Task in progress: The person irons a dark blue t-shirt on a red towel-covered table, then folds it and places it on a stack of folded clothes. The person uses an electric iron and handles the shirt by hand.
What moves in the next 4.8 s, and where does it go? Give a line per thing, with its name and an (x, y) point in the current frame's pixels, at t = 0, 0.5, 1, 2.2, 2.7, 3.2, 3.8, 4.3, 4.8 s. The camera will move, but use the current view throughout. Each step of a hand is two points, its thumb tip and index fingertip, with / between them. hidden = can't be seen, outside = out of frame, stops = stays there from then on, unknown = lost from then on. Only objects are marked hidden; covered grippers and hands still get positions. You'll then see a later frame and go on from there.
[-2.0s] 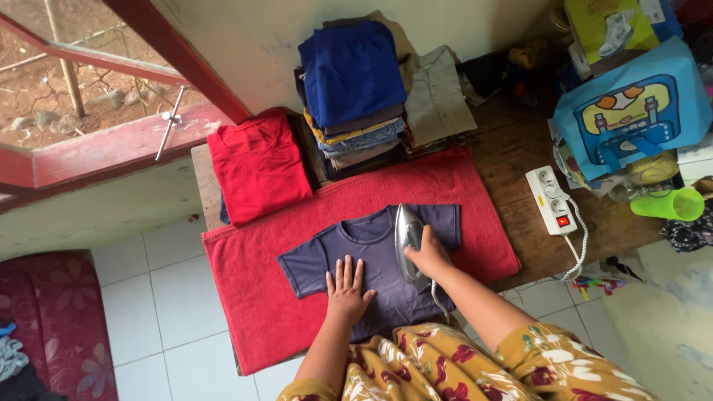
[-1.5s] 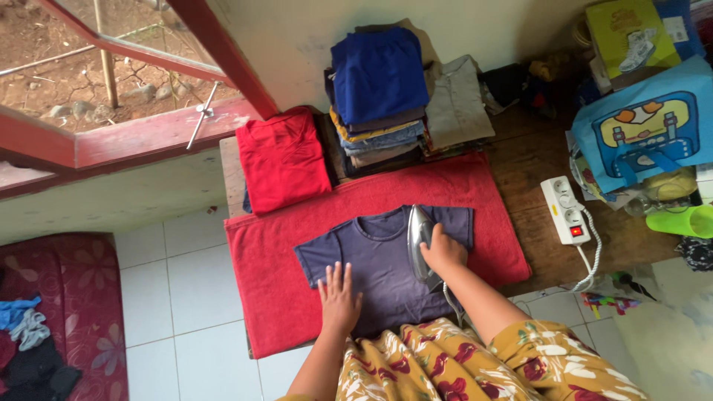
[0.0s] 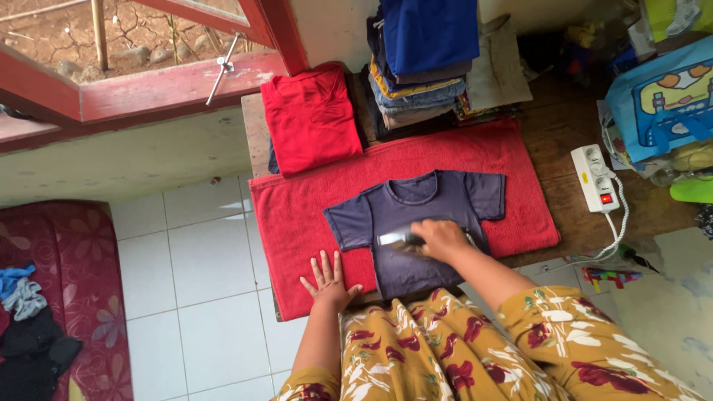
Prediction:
silver and black electric iron: (421, 239) (416, 252) (442, 241) (439, 222) (439, 226) (444, 233) (430, 238) (415, 214) (433, 227)
left hand: (364, 288)/(335, 252) (364, 287)/(335, 252) (358, 279)/(330, 250) (396, 279)/(388, 249) (397, 280)/(389, 251) (397, 281)/(390, 252) (350, 259)/(339, 235) (333, 246)/(320, 246) (331, 235)/(321, 239)
right hand: (415, 248)/(420, 234) (419, 264)/(408, 250) (450, 244)/(450, 226) (438, 204)/(452, 205) (436, 213)/(450, 210) (443, 220)/(458, 214) (431, 241)/(435, 224) (418, 218)/(418, 200) (437, 228)/(447, 216)

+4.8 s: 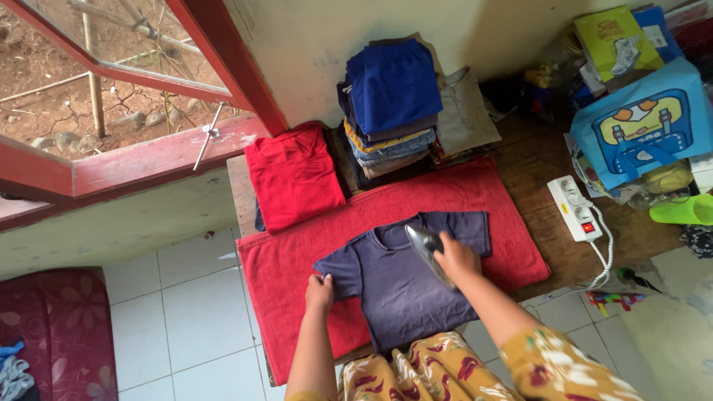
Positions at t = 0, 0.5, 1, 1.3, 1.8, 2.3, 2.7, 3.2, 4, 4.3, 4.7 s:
silver and black electric iron: (430, 253) (429, 252) (406, 251) (391, 264) (418, 285) (423, 285) (464, 279) (511, 153) (486, 130) stops
dark blue t-shirt: (405, 280) (405, 280) (405, 280) (405, 280) (405, 280) (405, 280) (405, 280) (420, 263) (408, 249) (410, 268) (362, 195)
left hand: (330, 270)/(321, 275) (329, 270)/(326, 274) (329, 268)/(327, 269) (330, 267)/(327, 267) (327, 262)/(325, 263) (325, 259)/(322, 261) (324, 260)/(318, 261) (330, 261)/(315, 263) (321, 262)/(327, 257) (297, 288)/(301, 276) (272, 215)/(260, 207)
right hand: (434, 254)/(442, 240) (432, 248)/(442, 236) (407, 252)/(414, 239) (398, 268)/(403, 253) (417, 286)/(427, 270) (417, 288)/(427, 276) (473, 288)/(466, 271) (508, 158)/(519, 154) (453, 208)/(465, 191) (507, 204)/(494, 193) (440, 146)/(442, 126)

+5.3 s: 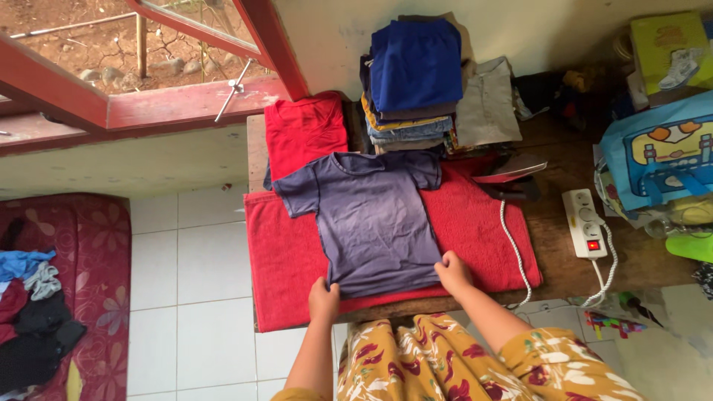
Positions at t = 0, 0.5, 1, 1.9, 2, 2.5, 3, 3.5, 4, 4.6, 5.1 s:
silver and black electric iron: (511, 180) (511, 180) (515, 190) (368, 231) (371, 258) (367, 250) (398, 222) (432, 246) (445, 256) (439, 254) (412, 264)
dark blue t-shirt: (371, 223) (378, 232) (375, 240) (393, 238) stops
left hand: (336, 281)/(328, 285) (335, 298)/(333, 303) (342, 308)/(328, 309) (352, 318)/(345, 321) (354, 318)/(347, 321) (351, 314)/(346, 315) (348, 312)/(344, 313) (352, 308)/(346, 309) (354, 301)/(339, 303) (354, 305)/(335, 290) (351, 311)/(331, 295)
right hand: (434, 260)/(443, 261) (442, 282)/(449, 271) (521, 195)/(546, 193) (373, 233)/(371, 226) (374, 273)/(380, 259) (376, 254)/(377, 242) (408, 222)/(407, 213) (438, 246)/(444, 236) (446, 254)/(456, 245) (433, 247)/(451, 244) (408, 266)/(417, 248)

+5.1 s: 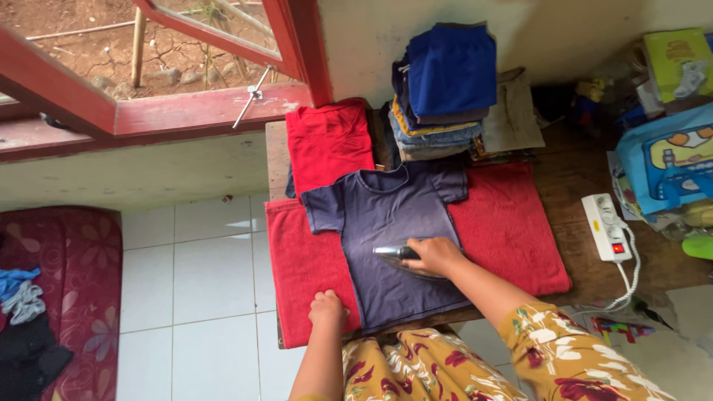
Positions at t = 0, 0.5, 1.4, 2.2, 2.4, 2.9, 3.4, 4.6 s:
silver and black electric iron: (413, 258) (407, 245) (397, 242) (407, 268) (410, 286) (400, 281) (435, 244) (398, 236)
left hand: (349, 313)/(328, 298) (349, 310)/(329, 295) (350, 308)/(331, 294) (349, 305)/(329, 289) (349, 302)/(329, 287) (349, 302)/(330, 288) (343, 299)/(325, 287) (397, 322)/(394, 307)
right hand: (406, 263)/(413, 246) (398, 246)/(412, 238) (381, 247)/(393, 232) (394, 281)/(404, 265) (401, 300)/(407, 282) (394, 298)/(402, 282) (432, 245)/(448, 238) (404, 237)/(419, 227)

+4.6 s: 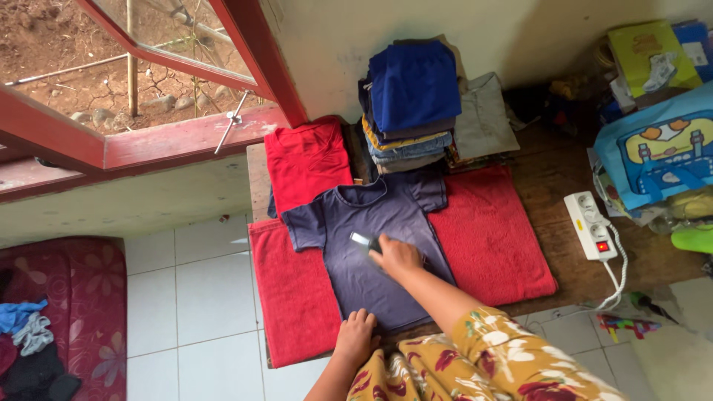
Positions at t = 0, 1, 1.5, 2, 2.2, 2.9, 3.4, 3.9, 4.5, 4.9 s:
silver and black electric iron: (381, 252) (478, 208) (479, 204) (458, 207) stops
dark blue t-shirt: (378, 247) (378, 247) (378, 247) (378, 247) (351, 267) (319, 337) (308, 356) (305, 335) (306, 344) (309, 336)
left hand: (377, 338)/(372, 324) (390, 332)/(389, 317) (385, 323)/(388, 315) (383, 317)/(384, 316) (378, 313)/(375, 309) (282, 314)/(302, 306) (306, 329)/(321, 332) (243, 309)/(260, 302) (271, 329)/(272, 295) (303, 340)/(277, 309)
right hand: (372, 253)/(387, 242) (483, 214)/(492, 206) (471, 214)/(474, 206) (470, 220)/(481, 211) (479, 248)/(487, 239) (332, 325)/(339, 274) (307, 340)/(302, 286) (361, 295)/(356, 266) (331, 303)/(330, 298) (332, 305)/(321, 278)

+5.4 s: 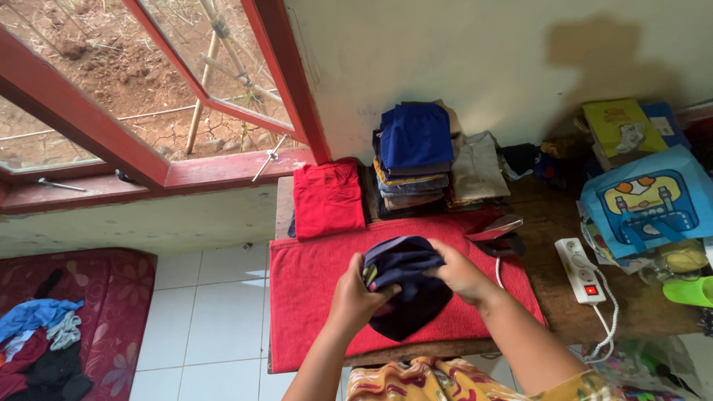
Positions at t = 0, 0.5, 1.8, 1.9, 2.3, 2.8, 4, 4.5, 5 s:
dark blue t-shirt: (405, 284) (403, 299) (433, 277) (442, 285) (431, 306) (421, 303) (438, 263) (425, 249) (393, 282)
left hand: (393, 291)/(372, 271) (377, 290)/(388, 273) (387, 284)/(384, 278) (419, 309)/(423, 301) (439, 299)/(455, 294) (397, 274)/(421, 277) (417, 282)/(421, 276) (390, 248)/(396, 243) (400, 264)/(394, 244)
right hand: (419, 273)/(408, 246) (413, 277)/(409, 264) (442, 247)/(439, 235) (436, 247)/(433, 237) (437, 247)/(432, 240) (432, 261)/(430, 239) (474, 231)/(442, 231) (467, 241)/(462, 220) (455, 257)/(450, 251)

